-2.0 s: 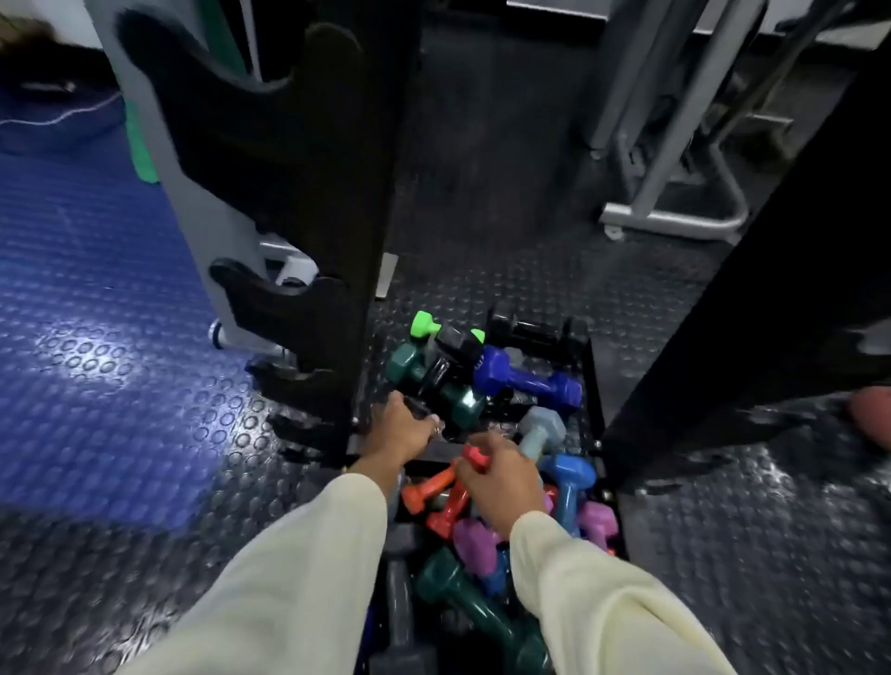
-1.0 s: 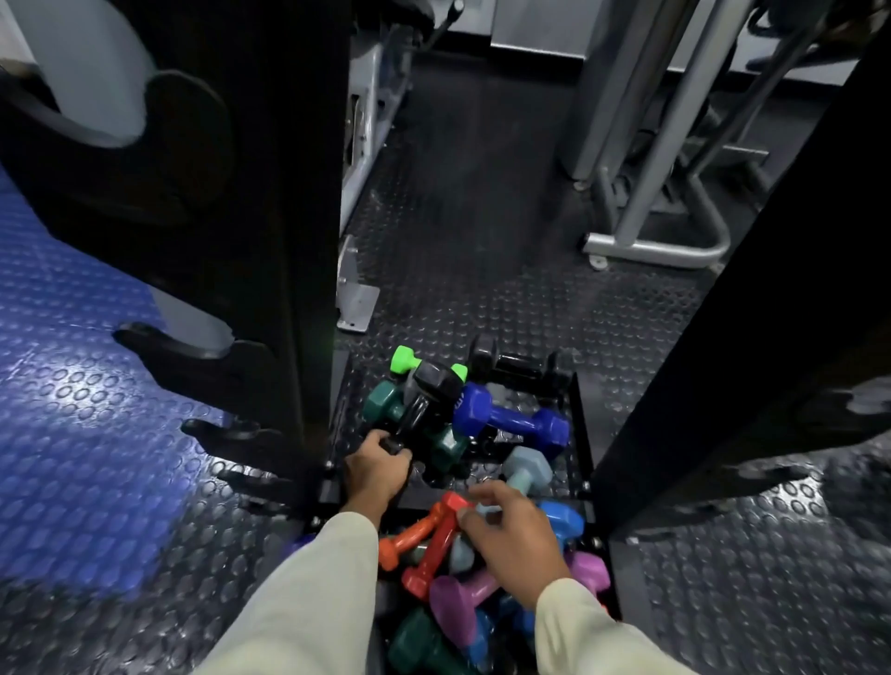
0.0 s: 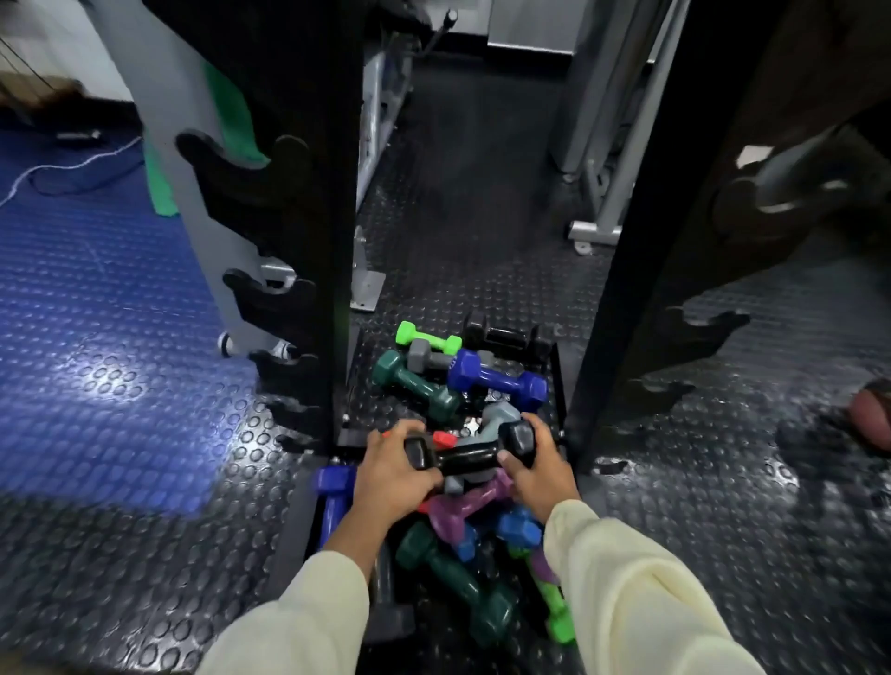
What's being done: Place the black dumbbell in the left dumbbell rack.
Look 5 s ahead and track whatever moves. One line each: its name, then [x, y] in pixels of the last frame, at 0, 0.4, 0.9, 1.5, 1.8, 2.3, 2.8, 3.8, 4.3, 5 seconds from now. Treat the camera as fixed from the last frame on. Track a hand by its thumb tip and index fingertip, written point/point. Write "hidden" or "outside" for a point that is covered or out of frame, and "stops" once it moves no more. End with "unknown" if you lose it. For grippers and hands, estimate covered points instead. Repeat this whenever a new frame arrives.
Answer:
black dumbbell: [469, 451] [426, 444] [272, 494] [270, 440] [274, 433] [298, 415] [290, 412] [295, 412] [300, 407] [303, 412]
left hand: [437, 478]/[426, 433] [381, 476]/[328, 410] [194, 535]/[180, 477] [221, 440]/[225, 400] [236, 408]/[247, 381] [282, 374]/[293, 358] [256, 367]/[257, 355] [269, 368]/[272, 346] [272, 369]/[281, 346] [277, 390]/[286, 373]
right hand: [500, 461]/[519, 418] [466, 464]/[504, 405] [297, 576]/[341, 508] [279, 512]/[314, 461] [274, 490]/[294, 458] [286, 471]/[298, 460] [273, 488]/[280, 445] [298, 469]/[293, 438] [295, 470]/[295, 439] [315, 473]/[292, 443]

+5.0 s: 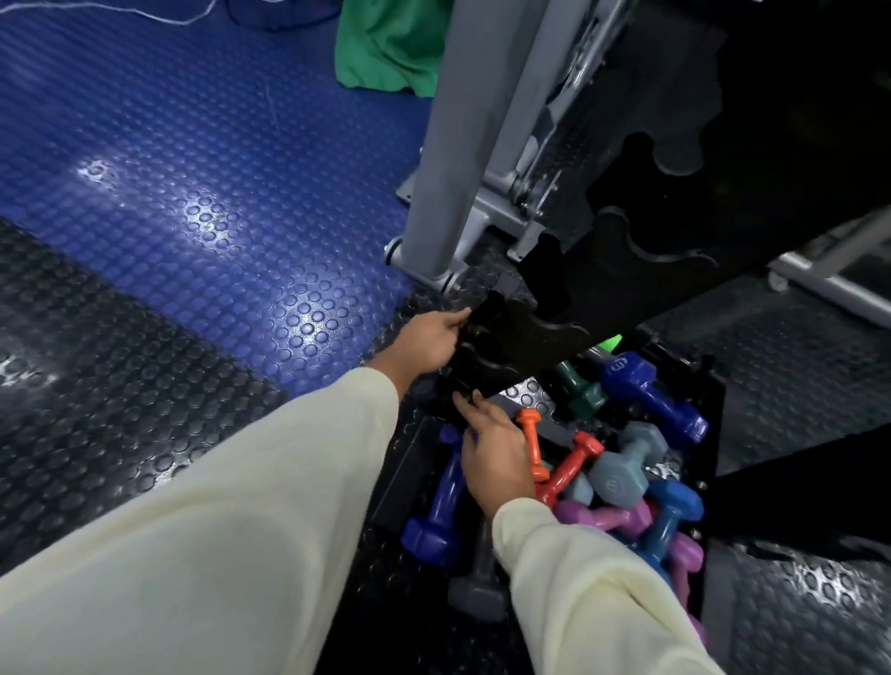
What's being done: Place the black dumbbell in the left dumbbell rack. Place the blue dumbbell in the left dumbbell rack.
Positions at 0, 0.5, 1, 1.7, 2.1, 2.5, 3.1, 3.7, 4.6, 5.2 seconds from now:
black dumbbell: [458, 356] [456, 384] stops
dark blue dumbbell: [444, 498] [444, 498] [444, 498] [452, 486] [451, 485] [459, 495] [509, 414] [548, 288] [551, 266] [551, 259]
left hand: [455, 328]/[462, 312] [408, 460]/[419, 448] [471, 582]/[454, 553] [455, 524]/[425, 525] [462, 513]/[417, 507] [461, 537]/[432, 518] [450, 442]/[414, 394] [503, 238]/[531, 164] [559, 199]/[547, 149] [539, 188]/[540, 147]
right hand: [474, 432]/[457, 391] [521, 528]/[507, 482] [517, 557]/[516, 523] [472, 462]/[475, 436] [462, 458]/[473, 425] [475, 470]/[486, 438] [551, 435]/[608, 423] [560, 343]/[615, 342] [510, 355]/[597, 330] [549, 369]/[562, 314]

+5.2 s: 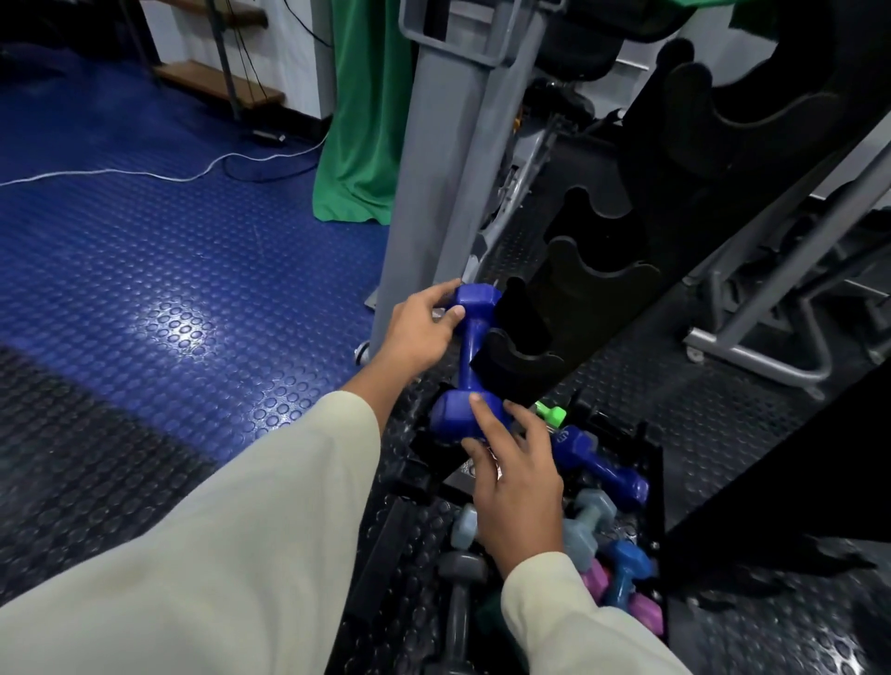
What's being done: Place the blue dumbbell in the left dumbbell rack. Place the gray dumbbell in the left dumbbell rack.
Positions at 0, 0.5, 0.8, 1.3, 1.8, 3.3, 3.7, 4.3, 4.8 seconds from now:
dark blue dumbbell: [472, 359] [473, 376] [475, 377] [474, 387] [474, 404] stops
dark gray dumbbell: [458, 615] [458, 615] [458, 615] [458, 615] [458, 615] [458, 615] [461, 624] [464, 625] [466, 567]
left hand: [459, 310]/[458, 281] [472, 334]/[483, 316] [465, 343]/[480, 320] [453, 349]/[463, 330] [488, 502]/[455, 456] [461, 608]/[450, 542] [467, 594]/[459, 552] [469, 573]/[437, 547] [443, 525]/[399, 522]
right hand: [472, 443]/[475, 401] [473, 437]/[473, 403] [480, 443]/[483, 409] [482, 464]/[495, 406] [554, 536]/[577, 478] outside/[471, 654] outside outside/[470, 668] [510, 581]/[524, 548]

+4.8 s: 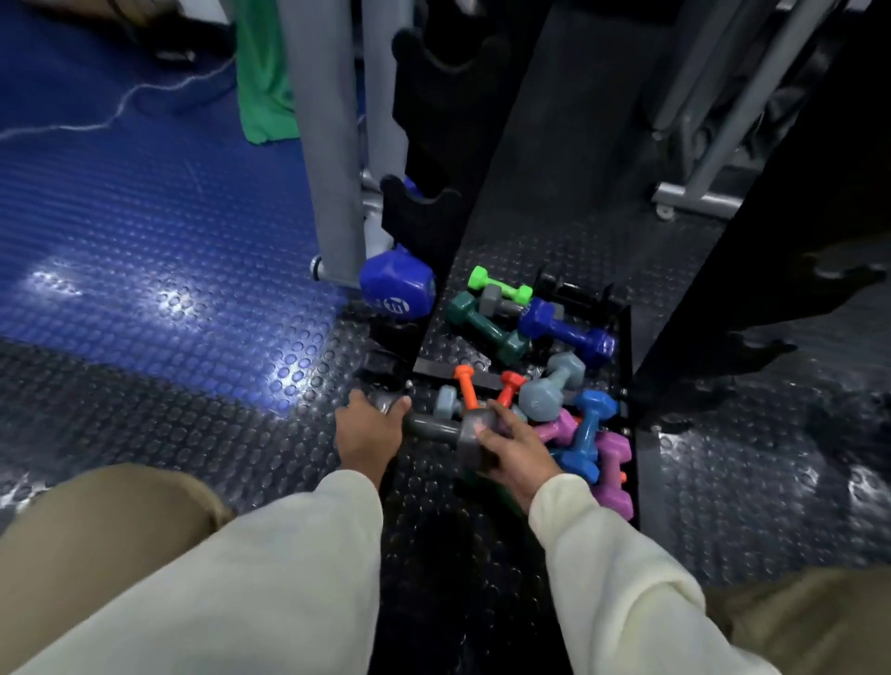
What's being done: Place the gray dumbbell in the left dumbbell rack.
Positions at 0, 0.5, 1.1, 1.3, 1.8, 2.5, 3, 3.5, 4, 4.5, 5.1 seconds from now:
dark gray dumbbell: [432, 426] [388, 355] [355, 196] [363, 165] [386, 142] [397, 136] [404, 141] [415, 160] [424, 180] [420, 178] [429, 181]
left hand: [409, 399]/[372, 406] [346, 345]/[314, 331] [311, 166]/[294, 132] [319, 134]/[303, 95] [353, 107]/[344, 54] [377, 99]/[368, 38] [395, 88]/[377, 47] [414, 95]/[408, 46] [422, 134]/[430, 106] [418, 117]/[435, 88] [352, 216]/[367, 206]
right hand: [467, 426]/[478, 400] [422, 412]/[465, 328] [408, 259]/[417, 164] [398, 225]/[396, 129] [394, 229]/[394, 146] [409, 219]/[403, 144] [415, 212]/[418, 150] [415, 220]/[435, 153] [434, 207]/[436, 156] [434, 225]/[428, 155] [402, 330]/[404, 313]

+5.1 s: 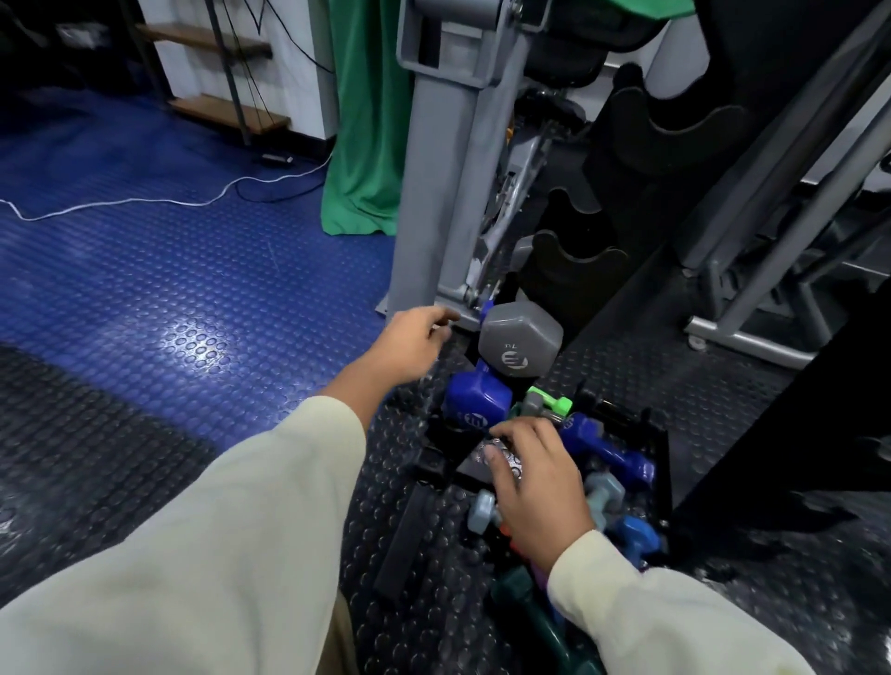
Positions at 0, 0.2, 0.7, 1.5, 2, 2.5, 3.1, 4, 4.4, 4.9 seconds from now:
dark blue dumbbell: [479, 377] [479, 377] [477, 374] [470, 342] [419, 385] [442, 395] [453, 394] [460, 411] [455, 403] [452, 405]
left hand: [443, 330]/[455, 322] [465, 331]/[478, 318] [495, 314]/[492, 297] [487, 289]/[477, 280] [435, 334]/[420, 327] [457, 344]/[449, 329] [441, 353]/[453, 332] [454, 364]/[459, 363] [439, 369]/[442, 364] [455, 426]/[416, 431]
right hand: [488, 447]/[489, 430] [485, 438]/[503, 398] [479, 423]/[499, 380] [469, 416]/[487, 371] [423, 453]/[440, 408] [439, 456]/[466, 435] [447, 457]/[448, 427] [451, 459]/[450, 420] [455, 452]/[452, 422] [481, 404]/[526, 366]

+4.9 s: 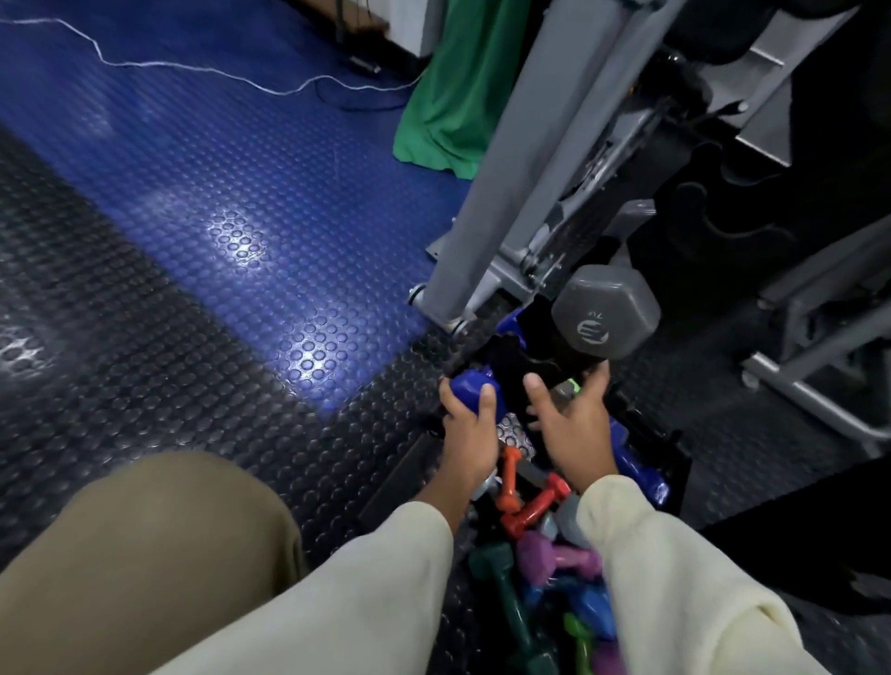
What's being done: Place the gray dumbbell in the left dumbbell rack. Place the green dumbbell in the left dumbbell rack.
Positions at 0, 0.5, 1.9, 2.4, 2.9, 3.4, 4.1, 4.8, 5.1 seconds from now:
dark green dumbbell: [511, 607] [511, 607] [511, 607] [511, 607] [516, 616] [501, 572] [507, 365] [536, 331] [535, 331]
left hand: [487, 387]/[443, 380] [511, 402]/[458, 370] [546, 546]/[537, 520] [501, 598]/[487, 544] [512, 583]/[500, 540] [467, 555]/[456, 525] [472, 324]/[463, 276] [541, 286]/[528, 250] [530, 292]/[527, 252]
right hand: [527, 372]/[585, 346] [530, 365]/[566, 348] [615, 589]/[629, 573] [527, 664]/[559, 665] [509, 644]/[526, 654] [517, 612]/[550, 601] [542, 453]/[579, 415] [538, 392]/[569, 386] [526, 414]/[566, 365]

